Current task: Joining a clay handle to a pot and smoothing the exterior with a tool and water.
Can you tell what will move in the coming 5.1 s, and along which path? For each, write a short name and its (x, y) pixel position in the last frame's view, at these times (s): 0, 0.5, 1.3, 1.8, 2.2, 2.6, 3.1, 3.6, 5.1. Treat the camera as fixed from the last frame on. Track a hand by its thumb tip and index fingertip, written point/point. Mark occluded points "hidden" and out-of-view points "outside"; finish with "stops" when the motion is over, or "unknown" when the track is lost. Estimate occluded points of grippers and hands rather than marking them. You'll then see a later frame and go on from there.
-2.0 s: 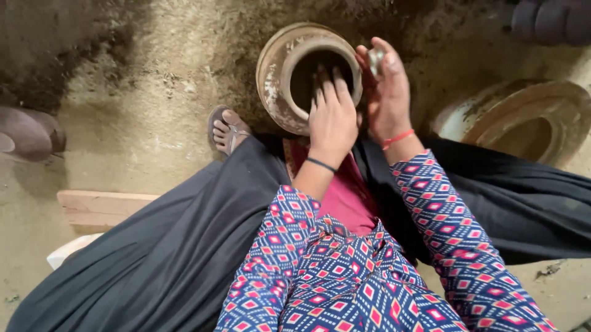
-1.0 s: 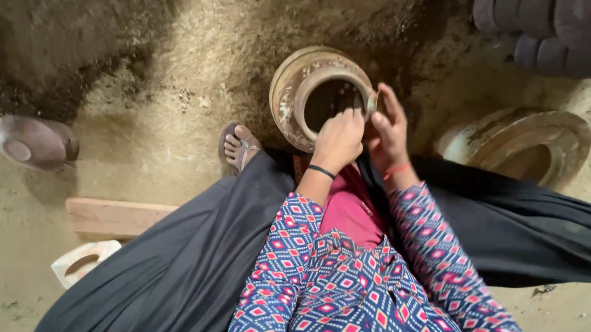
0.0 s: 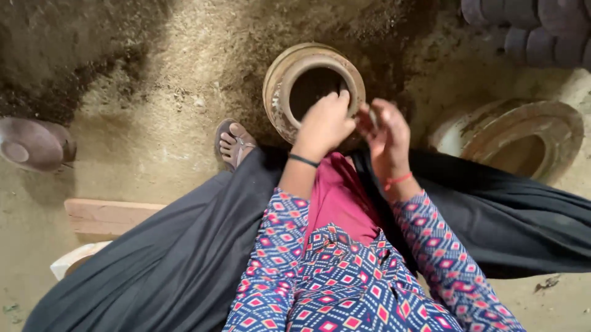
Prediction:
pinkish footed clay pot: hidden outside outside outside outside outside (373, 125) (374, 179) (364, 160)
metal ring scraping tool: (371, 118) (321, 60) (320, 39) (318, 36) (315, 34) (309, 54) (413, 76) (385, 127) (384, 103)
left hand: (350, 116)/(346, 96) (307, 79)/(295, 34) outside outside unknown
right hand: (383, 115)/(375, 101) (319, 72)/(315, 48) (308, 41)/(321, 16) (309, 43)/(324, 19) (310, 39)/(326, 17) (347, 57)/(356, 48) (429, 81)/(406, 83) (403, 121)/(371, 130) (394, 100)/(372, 106)

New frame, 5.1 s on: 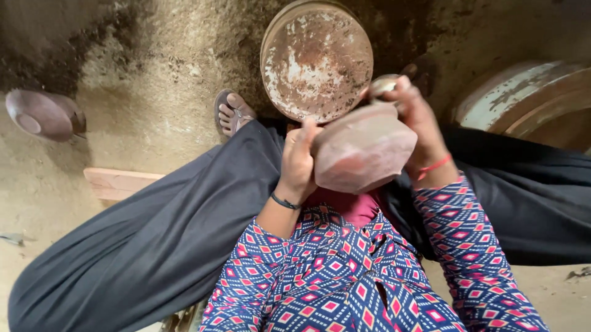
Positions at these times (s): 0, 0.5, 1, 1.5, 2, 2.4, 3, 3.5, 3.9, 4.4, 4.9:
pinkish footed clay pot: (364, 149) (367, 158) (364, 157) (369, 161) (366, 162) (367, 163) (364, 159) (374, 144) (369, 141) (420, 21) (455, 12)
metal ring scraping tool: (385, 87) (388, 103) (397, 94) (377, 103) (370, 107) (365, 110) (363, 111) (392, 88) (384, 87) hidden hidden
left hand: (308, 123)/(336, 142) (322, 130)/(339, 142) (337, 125)/(336, 148) (338, 131)/(345, 151) (341, 127)/(342, 154) (356, 134)/(352, 144) (357, 131)/(355, 139) (328, 115)/(336, 122) (335, 114)/(336, 118) (467, 283)/(443, 250) outside/(375, 307)
right hand: (396, 84)/(371, 90) (405, 91)/(372, 98) (411, 85)/(379, 92) (393, 87)/(363, 101) (381, 95)/(357, 110) (372, 104)/(357, 108) (364, 109)/(355, 112) (409, 75)/(376, 90) (402, 74)/(374, 88) (464, 22)/(429, 33) (495, 9)/outside

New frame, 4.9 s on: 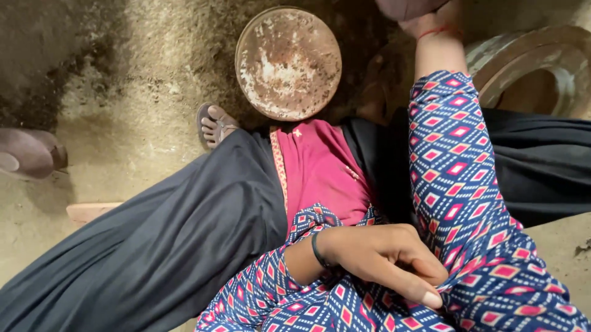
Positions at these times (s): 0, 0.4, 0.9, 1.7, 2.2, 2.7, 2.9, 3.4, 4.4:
pinkish footed clay pot: (408, 6) (398, 13) (367, 46) (382, 48) (343, 122) (334, 126) (346, 139) (375, 167) (320, 131)
metal ring scraping tool: hidden hidden hidden hidden (417, 61) (375, 192) (390, 198) (421, 112) (374, 169)
left hand: (435, 301)/(386, 275) (407, 162)/(399, 152) (370, 138)/(363, 130) (315, 108)/(321, 102) (279, 129)/(315, 58) (258, 129)/(300, 74) (301, 132)/(366, 88) (397, 264)/(391, 193) (281, 173)/(277, 86)
right hand: outside outside (416, 33)/(381, 13) (420, 32)/(386, 20) (419, 65)/(397, 69) (358, 205)/(367, 172) (355, 209)/(376, 175) (444, 149)/(394, 81) (362, 189)/(377, 141)

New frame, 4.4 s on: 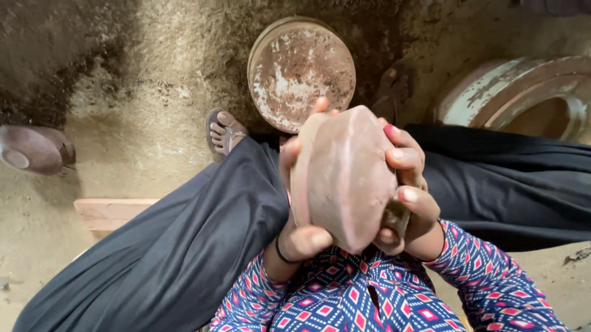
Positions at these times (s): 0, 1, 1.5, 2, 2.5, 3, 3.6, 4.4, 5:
pinkish footed clay pot: (344, 179) (331, 160) (335, 177) (359, 171) (324, 158) (331, 163) (321, 184) (299, 156) (298, 150)
metal ring scraping tool: (395, 219) (374, 211) (395, 216) (358, 113) (391, 138) (386, 209) (338, 104) (338, 201) (341, 209)
left hand: (304, 227)/(302, 127) (275, 169)/(303, 95) (302, 205)/(300, 126) (380, 231)/(396, 203) (271, 183)/(292, 89) (302, 213)/(293, 122) (292, 249)/(281, 175) (225, 189)/(248, 96) (223, 178)/(246, 90)
right hand: (380, 233)/(402, 196) (350, 216)/(357, 187) (381, 238)/(390, 196) (377, 124)/(341, 104) (379, 142)/(371, 92) (367, 224)/(380, 176) (356, 110)/(328, 98) (319, 216)/(348, 157) (323, 217)/(344, 163)

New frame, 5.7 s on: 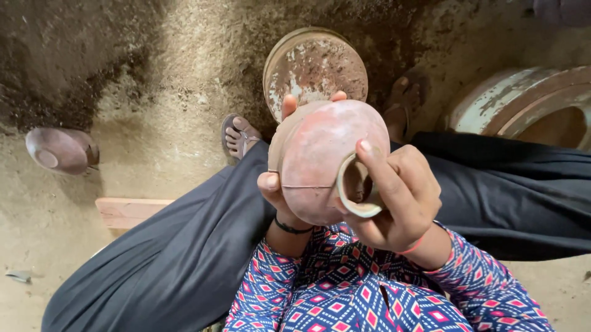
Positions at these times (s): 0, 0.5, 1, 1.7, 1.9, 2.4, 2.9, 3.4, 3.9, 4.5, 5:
pinkish footed clay pot: (328, 161) (326, 163) (328, 162) (327, 153) (328, 157) (335, 167) (351, 167) (335, 153) (340, 158) (345, 177) (357, 184)
metal ring scraping tool: (360, 184) (361, 186) (364, 178) (342, 235) (341, 232) (404, 212) (393, 219) (364, 221) (373, 231) (365, 105) (361, 108)
left hand: (259, 173)/(291, 102) (259, 179)/(284, 104) (260, 179)/(284, 102) (267, 174)/(281, 99) (263, 173)/(281, 98) (292, 133)/(345, 113) (294, 150)/(338, 102) (292, 155)/(310, 99) (279, 145)/(324, 97) (305, 211)/(285, 110) (359, 260)/(328, 150)
right hand: (336, 196)/(362, 149) (345, 198)/(371, 147) (354, 191)/(374, 140) (338, 223)/(349, 213) (348, 205)/(349, 195) (399, 218)/(408, 184) (378, 236)/(376, 223) (347, 218)/(356, 183) (376, 222)/(371, 190) (373, 100)/(351, 95) (365, 125)/(340, 110)

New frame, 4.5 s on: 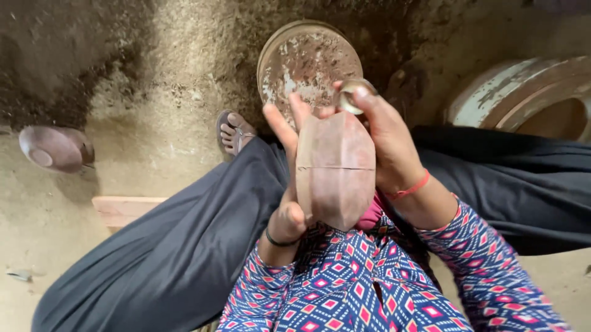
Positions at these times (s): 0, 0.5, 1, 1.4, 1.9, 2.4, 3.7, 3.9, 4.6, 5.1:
pinkish footed clay pot: (335, 170) (346, 177) (318, 155) (324, 172) (316, 180) (318, 164) (319, 170) (312, 165) (327, 155) (324, 159)
metal ring scraping tool: (356, 96) (351, 99) (349, 233) (371, 241) (375, 219) (365, 231) (369, 184) (342, 196) (369, 223) (362, 157)
left hand: (290, 203)/(274, 102) (349, 253)/(313, 141) (258, 158)/(288, 92) (301, 222)/(275, 132) (340, 248)/(291, 180) (267, 190)/(283, 101) (322, 227)/(278, 144) (312, 219)/(272, 120) (272, 150)/(312, 108) (321, 208)/(289, 113)
right hand: (363, 90)/(342, 86) (355, 116)/(330, 102) (339, 227)/(346, 200) (346, 258)/(377, 222) (370, 233)/(384, 168) (341, 232)/(363, 198) (341, 211)/(351, 143) (334, 212)/(353, 141) (346, 220)/(374, 191) (348, 185)/(364, 128)

